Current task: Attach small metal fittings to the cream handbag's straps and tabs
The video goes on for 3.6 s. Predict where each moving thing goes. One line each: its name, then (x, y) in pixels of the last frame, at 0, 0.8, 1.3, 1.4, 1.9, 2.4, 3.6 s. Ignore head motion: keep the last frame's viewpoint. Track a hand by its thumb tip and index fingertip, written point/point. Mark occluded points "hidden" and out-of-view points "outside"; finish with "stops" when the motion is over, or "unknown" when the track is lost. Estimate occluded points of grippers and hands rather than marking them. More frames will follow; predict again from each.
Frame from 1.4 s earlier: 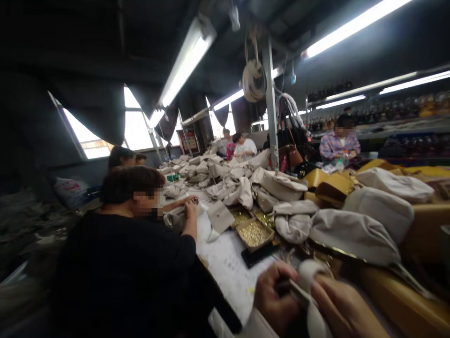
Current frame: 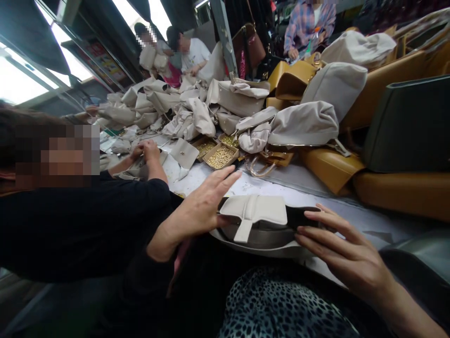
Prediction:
cream handbag: (260, 228) (259, 207) (263, 212) (265, 213) (257, 216) (257, 222) (262, 211)
left hand: (233, 218)/(243, 177) (224, 185)/(218, 189) (273, 194)/(272, 198) (283, 188)/(284, 193) (280, 185)/(285, 183) (271, 191)/(276, 190) (275, 184)/(279, 186)
right hand: (318, 251)/(294, 242) (312, 199)/(298, 198) (315, 198)/(306, 203) (315, 199)/(306, 204) (305, 198)/(307, 203) (295, 187)/(292, 189) (246, 130)/(244, 129)

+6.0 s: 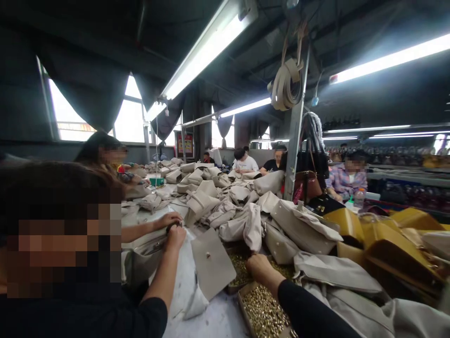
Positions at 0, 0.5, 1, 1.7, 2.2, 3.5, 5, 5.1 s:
right hand: (246, 273)/(247, 266) (247, 268)/(246, 269) (367, 317)/(351, 301) unknown

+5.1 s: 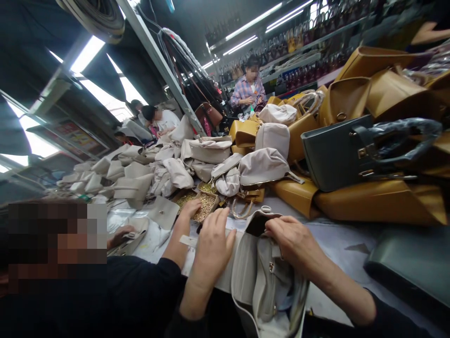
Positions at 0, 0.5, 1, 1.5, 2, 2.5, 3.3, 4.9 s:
cream handbag: (267, 280) (267, 281) (290, 292) (282, 295) (282, 295) (287, 302) (289, 297) (256, 258)
left hand: (235, 229)/(233, 210) (257, 222)/(269, 205) (254, 223)/(256, 225) (250, 229)/(252, 224) (247, 229)/(249, 216) (256, 234)/(259, 225) (253, 232)/(259, 232) (247, 239)/(248, 244)
right hand: (271, 229)/(269, 237) (273, 235)/(273, 247) (267, 225)/(266, 233) (259, 226)/(259, 231) (261, 221)/(261, 224) (259, 226)/(260, 227) (257, 231)/(255, 228) (256, 245)/(248, 241)

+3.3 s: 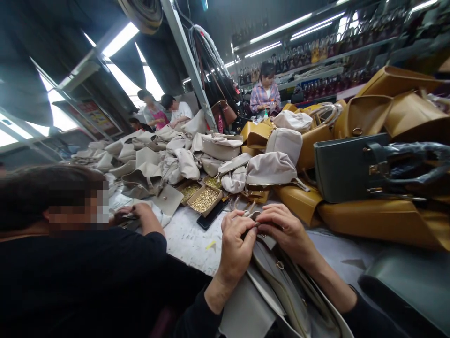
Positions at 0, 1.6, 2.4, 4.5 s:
cream handbag: (281, 291) (254, 252) (258, 245) (260, 229)
left hand: (254, 227)/(259, 228) (247, 233)/(248, 238) (253, 232)/(256, 231) (257, 233)/(257, 231)
right hand: (259, 226)/(257, 223) (256, 239)/(248, 235) (262, 228)/(254, 238) (208, 191)/(208, 192)

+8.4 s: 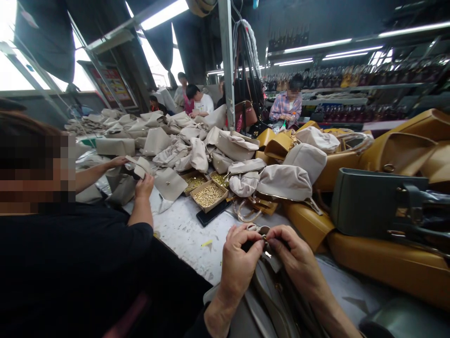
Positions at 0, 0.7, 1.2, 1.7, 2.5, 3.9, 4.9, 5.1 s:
cream handbag: (271, 300) (265, 302) (261, 307) (266, 315) (267, 311) stops
left hand: (259, 241)/(264, 241) (257, 246)/(262, 244) (247, 242)/(247, 233) (244, 234)/(252, 220) (254, 225)/(258, 217) (263, 230)/(262, 229) stops
right hand: (271, 238)/(269, 243) (266, 244)/(262, 246) (268, 258)/(257, 264) (259, 264)/(252, 270) (265, 245)/(263, 244) (271, 239)/(263, 240) stops

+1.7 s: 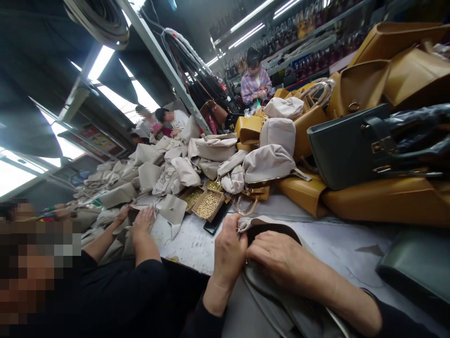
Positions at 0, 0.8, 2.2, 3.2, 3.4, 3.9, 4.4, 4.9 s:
left hand: (241, 232)/(242, 216) (247, 220)/(248, 211) (255, 222)/(255, 220) (256, 222)/(256, 221) stops
right hand: (256, 257)/(252, 264) (260, 235)/(257, 235) (266, 226)/(259, 231) (265, 227)/(259, 230) (263, 226)/(259, 230) (265, 224)/(262, 217) stops

